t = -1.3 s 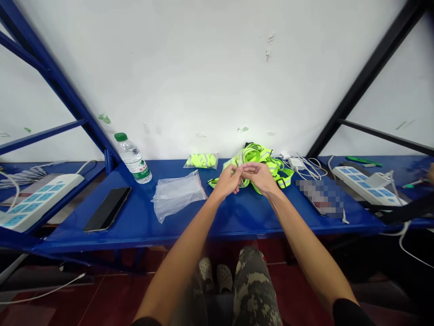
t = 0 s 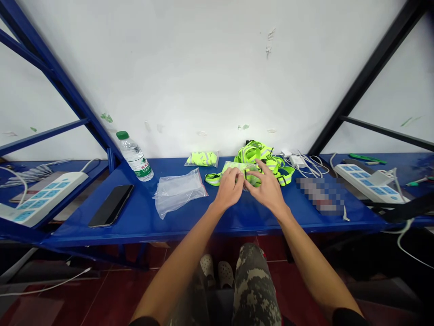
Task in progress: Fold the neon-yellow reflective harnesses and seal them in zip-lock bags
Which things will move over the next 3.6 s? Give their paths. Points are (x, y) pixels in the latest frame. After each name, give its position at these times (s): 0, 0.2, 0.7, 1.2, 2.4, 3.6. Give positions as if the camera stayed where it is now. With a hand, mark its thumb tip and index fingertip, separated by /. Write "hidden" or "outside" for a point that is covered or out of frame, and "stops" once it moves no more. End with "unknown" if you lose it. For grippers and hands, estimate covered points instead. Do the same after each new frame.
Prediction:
neon-yellow reflective harness: (237, 172) (232, 177) (234, 172) (230, 158) (236, 168) (238, 165)
clear zip-lock bag: (240, 172) (238, 179) (186, 174) (177, 175) stops
left hand: (242, 174)/(241, 181) (248, 178)/(246, 178) (171, 163)/(174, 171) (213, 146)/(229, 164) (236, 157)/(236, 160) (236, 150)/(239, 152)
right hand: (248, 179)/(248, 175) (249, 176)/(248, 177) (263, 163)/(263, 165) (244, 175)/(241, 172) (243, 174)/(241, 171) (235, 169)/(238, 147)

